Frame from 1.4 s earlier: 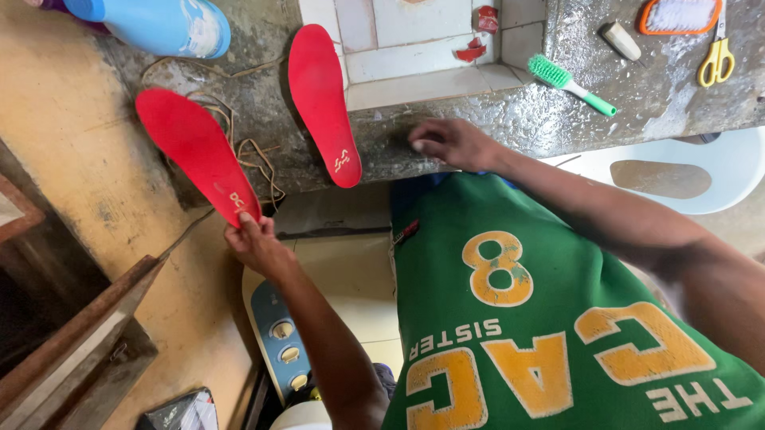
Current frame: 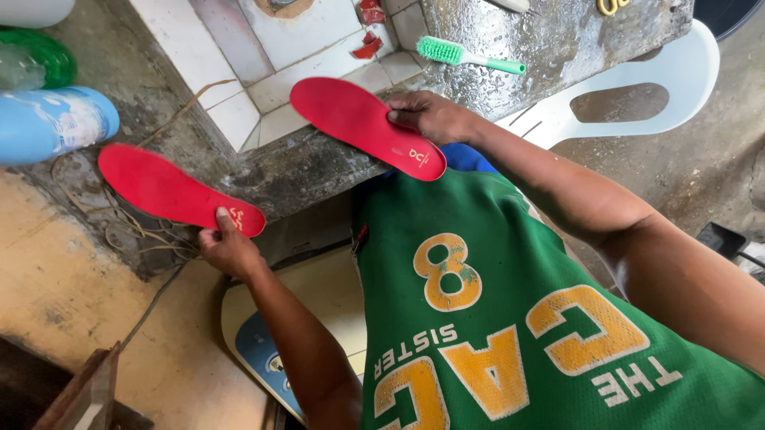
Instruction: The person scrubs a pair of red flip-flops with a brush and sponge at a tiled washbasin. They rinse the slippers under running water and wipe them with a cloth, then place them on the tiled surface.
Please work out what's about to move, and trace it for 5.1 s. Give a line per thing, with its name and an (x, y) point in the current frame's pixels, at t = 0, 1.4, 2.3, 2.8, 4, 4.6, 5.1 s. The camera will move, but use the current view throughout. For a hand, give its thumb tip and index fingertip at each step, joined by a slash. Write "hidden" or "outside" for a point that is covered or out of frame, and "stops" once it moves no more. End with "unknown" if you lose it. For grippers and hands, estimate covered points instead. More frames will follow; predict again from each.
red insole with DC logo: (366, 125) (340, 126) (333, 129) (338, 125) (343, 129) (336, 125) (334, 125)
green and white handled brush: (469, 56) (466, 62) (464, 58) (447, 56) stops
left hand: (219, 207)/(226, 229) (277, 151)/(280, 159) (263, 148)/(268, 158) (264, 143)/(269, 155) (265, 153)/(273, 164) (261, 152)/(270, 162) (259, 147)/(271, 159)
right hand: (390, 118)/(376, 118) (510, 59)/(503, 57) (493, 67)/(491, 51) (489, 25)/(481, 14) outside outside unknown

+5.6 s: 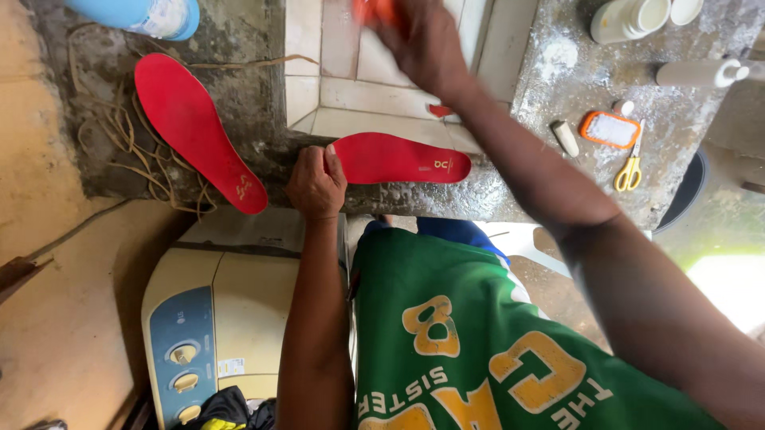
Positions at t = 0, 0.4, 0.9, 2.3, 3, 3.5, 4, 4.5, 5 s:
red insole with DC logo: (398, 159) (392, 151) (385, 152) (361, 150) (404, 142) (396, 150) (398, 159) (408, 159) (412, 164)
orange scrub brush: (378, 11) (429, 141) (405, 143) (384, 146) (395, 137) (520, 170) (390, 158) (482, 154) (571, 197)
left hand: (328, 145)/(324, 160) (333, 138)/(326, 151) (335, 139)/(327, 153) (343, 139)/(335, 150) (341, 137)/(333, 150) (330, 144)/(326, 150) (338, 148)/(333, 154) (347, 153)/(340, 158) (369, 160)/(361, 153)
right hand: (364, 56)/(375, 42) (410, 144)/(428, 130) (397, 151)/(414, 143) (395, 157)/(406, 138) (380, 151)/(395, 129) (497, 167)/(517, 170) (373, 174)/(381, 147) (465, 148)/(468, 144) (544, 175)/(540, 182)

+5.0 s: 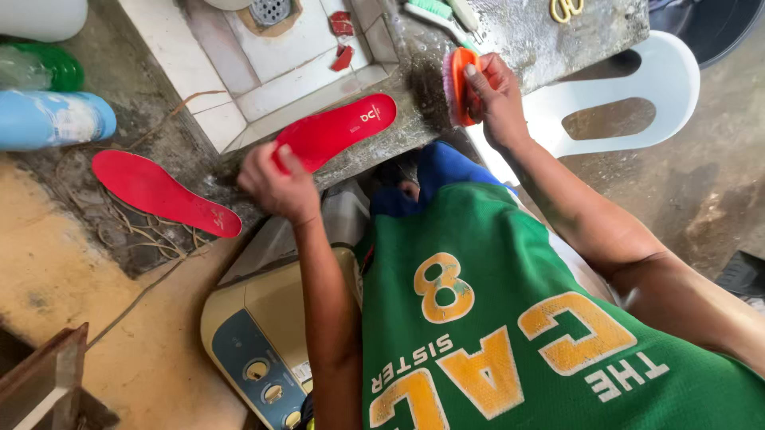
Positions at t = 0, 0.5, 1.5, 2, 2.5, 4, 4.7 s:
red insole with DC logo: (332, 133) (351, 96) (327, 153) (319, 160) (318, 154) (333, 124) (316, 141)
orange scrub brush: (461, 86) (459, 91) (366, 27) hidden hidden (277, 146) (369, 85)
left hand: (289, 150)/(277, 148) (364, 76)/(351, 76) (300, 165)/(294, 147) (257, 168)/(247, 177) (256, 162)/(252, 173) (253, 148)/(248, 163) (252, 154)/(248, 168)
right hand: (472, 71)/(474, 80) (465, 76)/(467, 83) (355, 6)/(364, 9) unknown

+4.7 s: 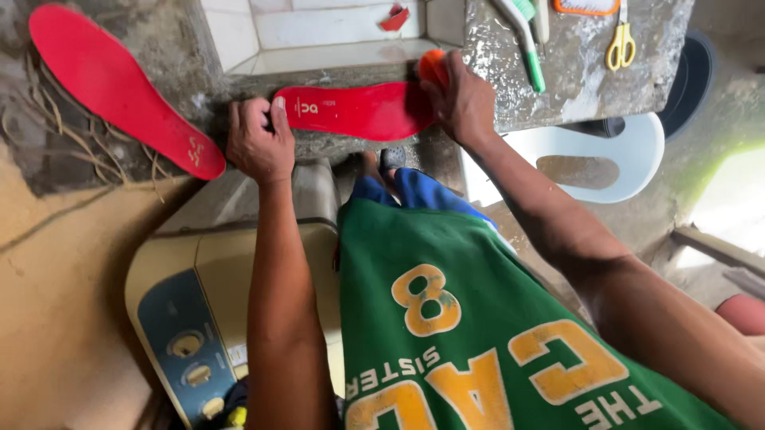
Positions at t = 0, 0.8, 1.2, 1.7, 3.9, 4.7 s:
red insole with DC logo: (356, 110) (357, 104) (377, 113) (351, 106) (301, 87) (306, 83)
orange scrub brush: (434, 69) (348, 93) (273, 77) (361, 105) outside (417, 39)
left hand: (279, 101)/(268, 117) (273, 104)/(271, 111) (277, 107)/(271, 108) (275, 103)/(270, 109) (237, 104)/(240, 115) (248, 106)/(244, 112)
right hand: (417, 87)/(425, 69) (349, 123)/(351, 91) (288, 103)/(296, 77) (384, 121)/(388, 98) outside (400, 57)/(416, 29)

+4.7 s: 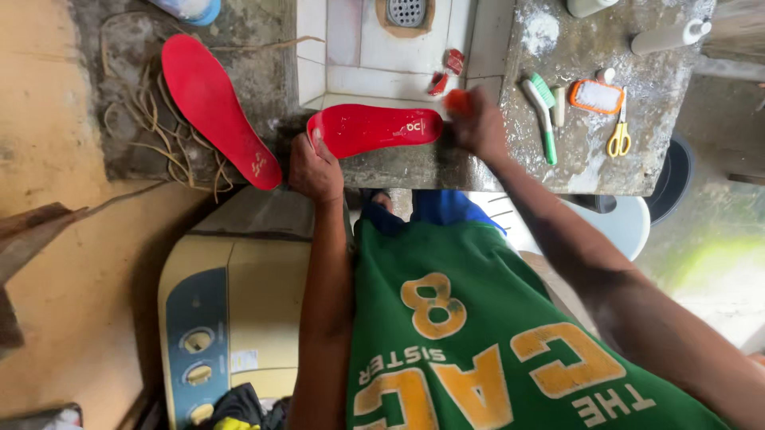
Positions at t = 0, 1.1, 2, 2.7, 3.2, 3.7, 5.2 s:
red insole with worn logo: (218, 110) (218, 110) (258, 164) (382, 161) (372, 146) (366, 138) (384, 127)
red insole with DC logo: (374, 128) (172, 15) (227, 60) stops
orange scrub brush: (459, 105) (441, 119) (442, 115) (436, 116) (394, 68) (347, 13) (465, 110)
left hand: (318, 143)/(311, 148) (130, 67)/(140, 50) (278, 197)/(284, 192) (326, 153)/(319, 158) (302, 137)/(300, 144) (304, 129)/(303, 140) (388, 138)/(375, 144)
right hand: (444, 117)/(458, 98) (438, 130)/(450, 120) (437, 127)/(444, 117) (431, 137)/(438, 105) unknown

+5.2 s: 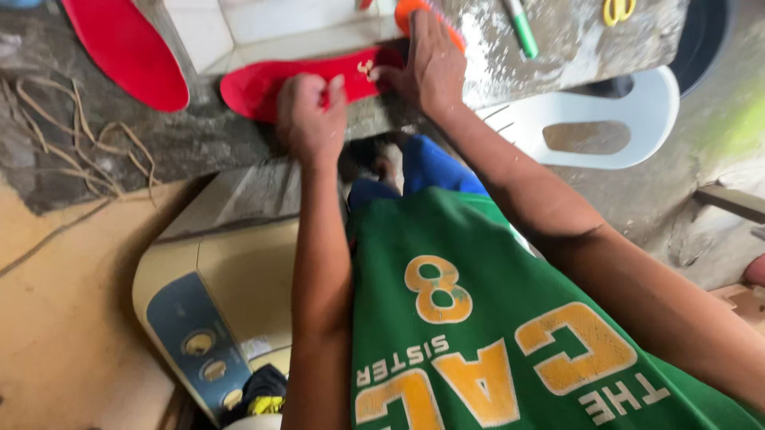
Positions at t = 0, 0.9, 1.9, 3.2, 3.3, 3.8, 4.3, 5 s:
red insole with worn logo: (313, 79) (330, 77) (337, 72) (340, 65) stops
orange scrub brush: (430, 24) (437, 31) (450, 40) (460, 54) (451, 40) (447, 37) (450, 45) (454, 53)
left hand: (333, 86)/(317, 98) (345, 80)/(324, 92) (342, 76)/(325, 82) (332, 68)/(315, 71) (339, 63)/(316, 68) (338, 61)/(315, 62) (339, 61)/(315, 65) (322, 52)/(309, 60)
right hand: (374, 84)/(411, 35) (376, 78)/(417, 29) (382, 74)/(416, 20) (381, 74)/(408, 33) (382, 68)/(412, 21) (382, 70)/(407, 22) (380, 70)/(406, 20) (377, 71)/(400, 26)

